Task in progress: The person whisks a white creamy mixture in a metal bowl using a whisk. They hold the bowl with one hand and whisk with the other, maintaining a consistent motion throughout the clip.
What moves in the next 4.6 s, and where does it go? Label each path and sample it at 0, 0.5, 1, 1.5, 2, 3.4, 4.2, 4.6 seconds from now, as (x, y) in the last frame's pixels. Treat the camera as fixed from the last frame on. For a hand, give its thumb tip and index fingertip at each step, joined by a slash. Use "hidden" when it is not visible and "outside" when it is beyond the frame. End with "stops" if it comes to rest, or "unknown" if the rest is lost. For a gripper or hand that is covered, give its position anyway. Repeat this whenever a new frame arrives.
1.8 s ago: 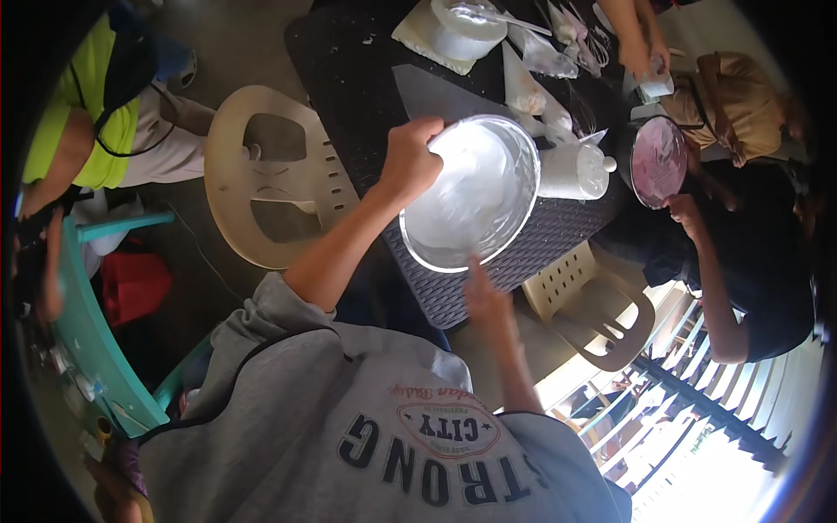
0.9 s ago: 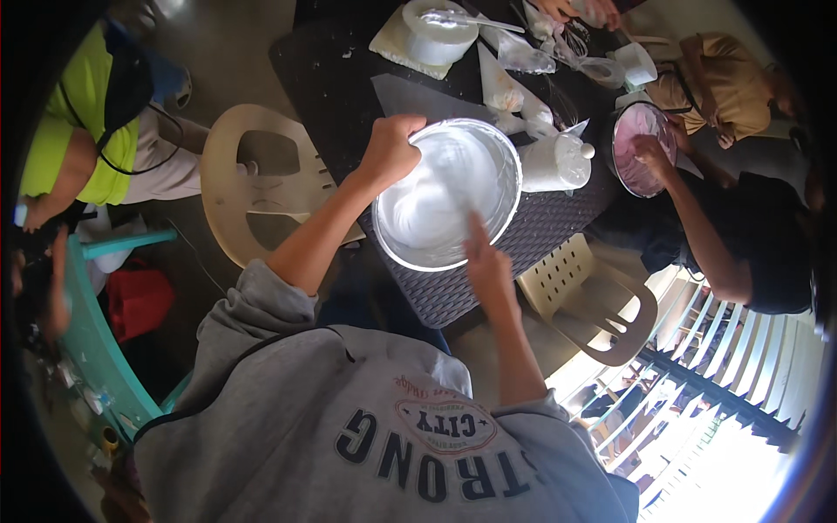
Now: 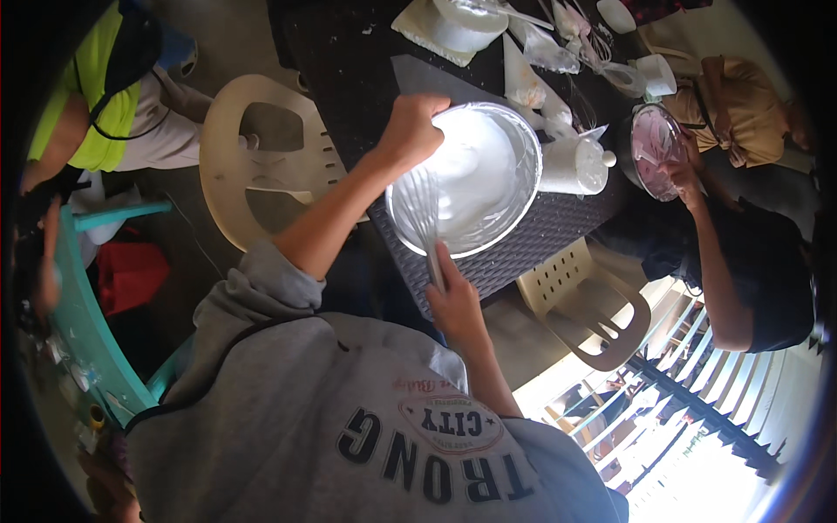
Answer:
metal bowl of white cream: (464, 180) (461, 182) (457, 183) (466, 179) (463, 185) (468, 159) (462, 164) (469, 177)
metal balloon whisk: (426, 231) (431, 241) (428, 243) (437, 238) (418, 227) (480, 212) (479, 214) (476, 197)
left hand: (428, 122)/(438, 114) (431, 123)/(442, 111) (429, 117)/(444, 109) (429, 114)/(441, 108) (416, 117)/(421, 110) (418, 91)/(423, 86) (415, 96)/(433, 96) (434, 108)/(445, 106)
right hand: (459, 279)/(465, 237) (435, 285)/(444, 246) (429, 292)/(437, 252) (429, 282)/(443, 243) (430, 268)/(444, 232) (463, 252)/(478, 223) (442, 251)/(460, 218) (462, 244)/(479, 213)

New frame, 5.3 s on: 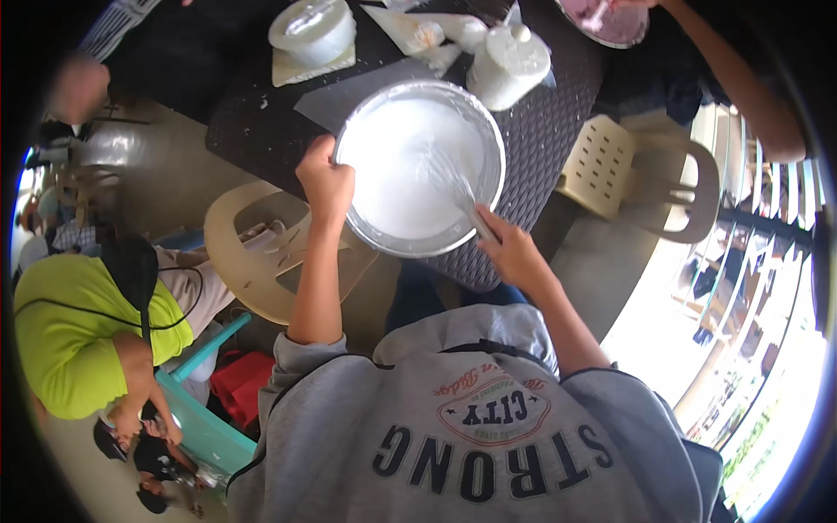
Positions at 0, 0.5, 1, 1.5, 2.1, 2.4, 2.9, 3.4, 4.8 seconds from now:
metal balloon whisk: (462, 196) (456, 191) (459, 195) (457, 194) (453, 190) (452, 188) (451, 193) (446, 193) (442, 171)
right hand: (484, 241)/(482, 204) (489, 236)/(480, 199) (489, 241)/(483, 202) (483, 242)/(477, 203) (474, 235)/(471, 193) (474, 235)/(471, 193) (471, 242)/(467, 200) (468, 242)/(468, 206) (461, 208)/(457, 175)

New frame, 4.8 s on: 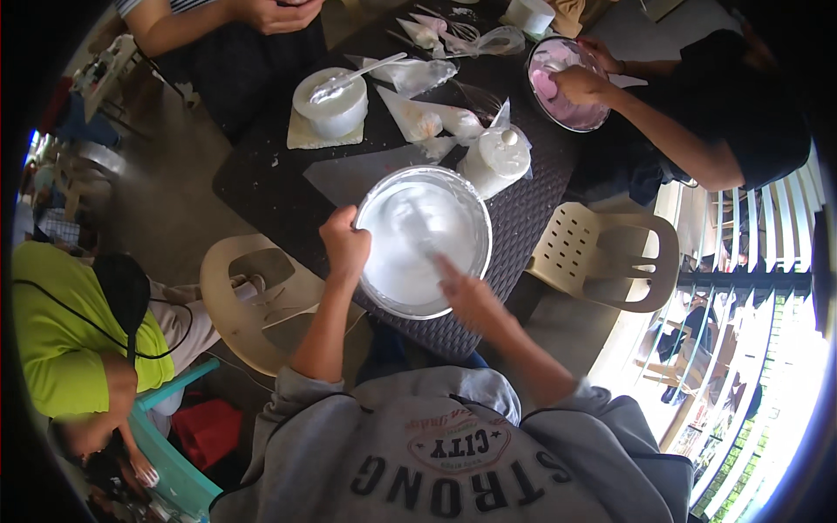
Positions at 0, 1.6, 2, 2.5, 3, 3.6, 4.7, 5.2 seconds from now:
metal bowl of white cream: (422, 242) (415, 251) (416, 250) (412, 250) (415, 248) (402, 248) (403, 237) (411, 249)
metal balloon whisk: (429, 254) (430, 255) (404, 297) (402, 288) (405, 268) (409, 294) (400, 289) (408, 301)
left hand: (353, 231)/(350, 227) (336, 245)/(341, 236) (342, 237)/(349, 230) (337, 245)/(346, 234) (343, 239)/(348, 236) (332, 242)/(342, 221) (339, 242)/(344, 233) (343, 245)/(348, 239)
right hand: (443, 287)/(441, 257) (465, 303)/(454, 278) (442, 322)/(433, 294) (437, 317)/(430, 290) (438, 301)/(428, 271) (457, 298)/(444, 273) (447, 310)/(435, 279) (449, 319)/(436, 291)

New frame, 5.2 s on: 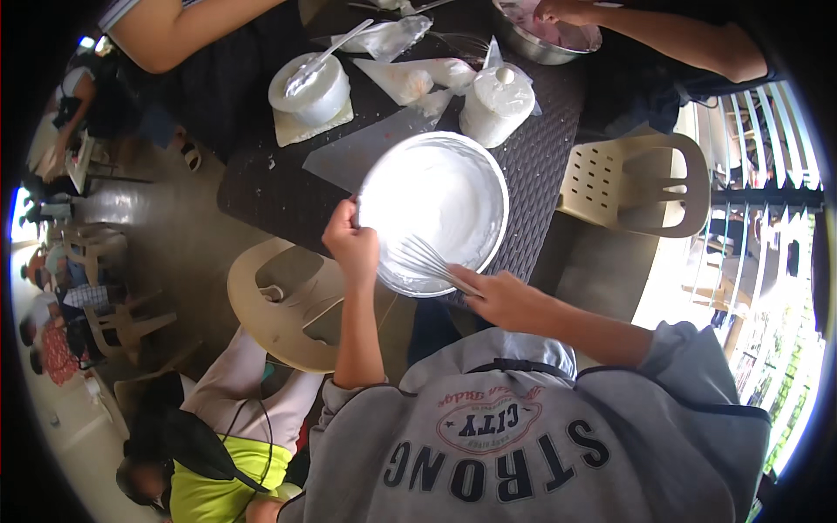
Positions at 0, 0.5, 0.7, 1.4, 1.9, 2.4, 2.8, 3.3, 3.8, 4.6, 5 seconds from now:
metal bowl of white cream: (432, 214) (431, 203) (428, 207) (430, 211) (416, 202) (428, 202) (424, 204) (423, 205) (433, 210) (429, 217) (421, 212)
metal balloon whisk: (439, 268) (425, 251) (443, 205) (480, 220) (456, 242) (433, 250) (477, 208) (461, 250) (448, 270) (437, 267) (469, 226)
left hand: (359, 227)/(363, 219) (351, 220)/(357, 212) (357, 217)/(362, 203) (360, 219)/(364, 200) (350, 215)/(356, 196) (354, 216)/(359, 200) (355, 221)/(357, 199) (363, 216)/(365, 193) (366, 221)/(371, 204) (355, 234)/(359, 211) (364, 249)/(363, 225)
right hand: (486, 278)/(466, 252) (475, 268)/(464, 249) (487, 269)/(476, 251) (500, 257)/(485, 228) (490, 256)/(478, 224) (478, 256)/(459, 227) (493, 245)/(478, 216) (504, 262)/(484, 236) (494, 279)/(473, 250) (485, 284)/(469, 256) (494, 250)/(473, 233)

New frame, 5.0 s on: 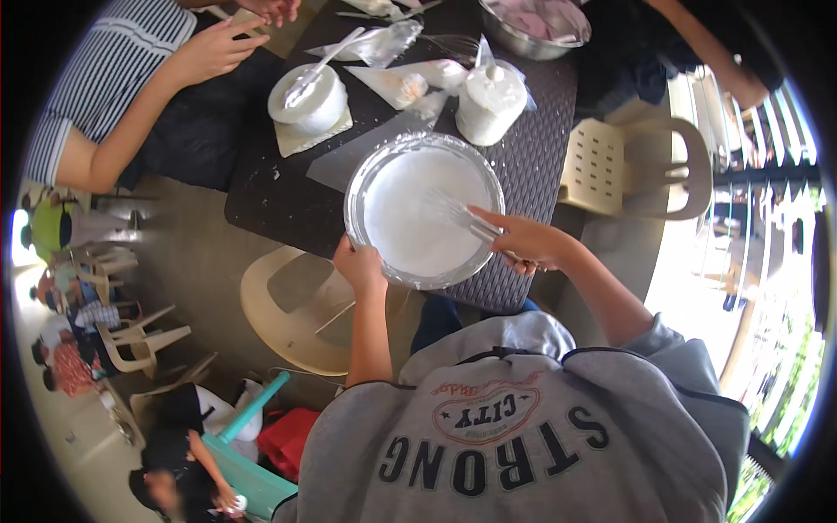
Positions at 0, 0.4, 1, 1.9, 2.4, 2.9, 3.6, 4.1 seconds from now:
metal bowl of white cream: (425, 211) (443, 215) (451, 234) (455, 237) (454, 235) (458, 234) stops
metal balloon whisk: (471, 220) (474, 190) (507, 183) (476, 213) (478, 216) (486, 227) (489, 201) (485, 205)
left hand: (371, 248)/(369, 225) (392, 254)/(388, 239) (392, 253)/(392, 237) (392, 262)/(394, 250) (387, 267)/(387, 251) (389, 262)/(392, 247) (390, 258)/(390, 241) (393, 261)/(394, 249)
right hand: (496, 242)/(475, 227) (492, 200)/(489, 191) (531, 139)/(537, 166) (510, 159)/(525, 177) (506, 174)/(516, 196) (515, 191)/(524, 207) (532, 170)/(537, 188) (517, 184)/(524, 204)

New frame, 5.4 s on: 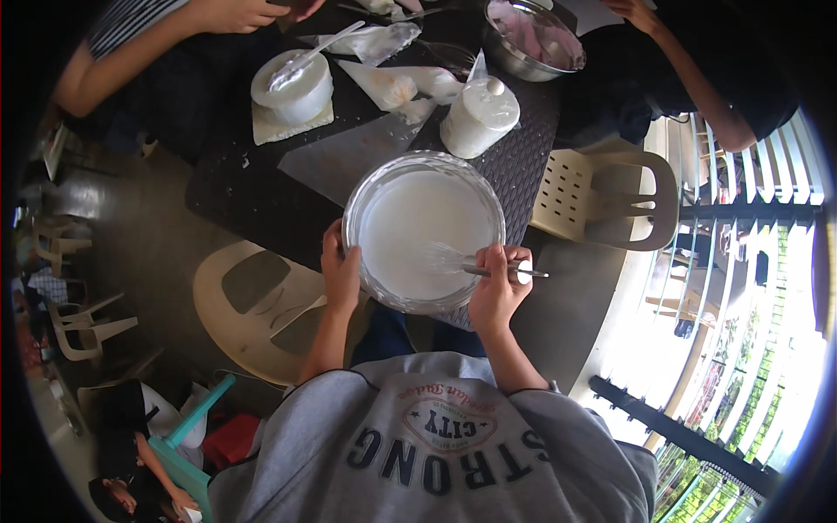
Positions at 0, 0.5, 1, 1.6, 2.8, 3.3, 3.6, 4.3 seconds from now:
metal balloon whisk: (472, 267) (468, 209) (458, 206) (474, 216) (482, 200) (496, 225) (488, 207) (474, 214)
left hand: (357, 245)/(347, 223) (359, 263)/(353, 242) (352, 247)/(356, 219) (352, 257)/(345, 221) (354, 250)/(343, 213) (356, 252)/(347, 215) (355, 248)/(350, 214) (349, 257)/(342, 224)
right hand: (495, 247)/(504, 257) (508, 174)/(507, 190) (506, 178)/(506, 199) (502, 189)/(507, 207) (501, 178)/(504, 198) (529, 210)/(520, 231) (521, 193)/(523, 203) (512, 187)/(498, 215)

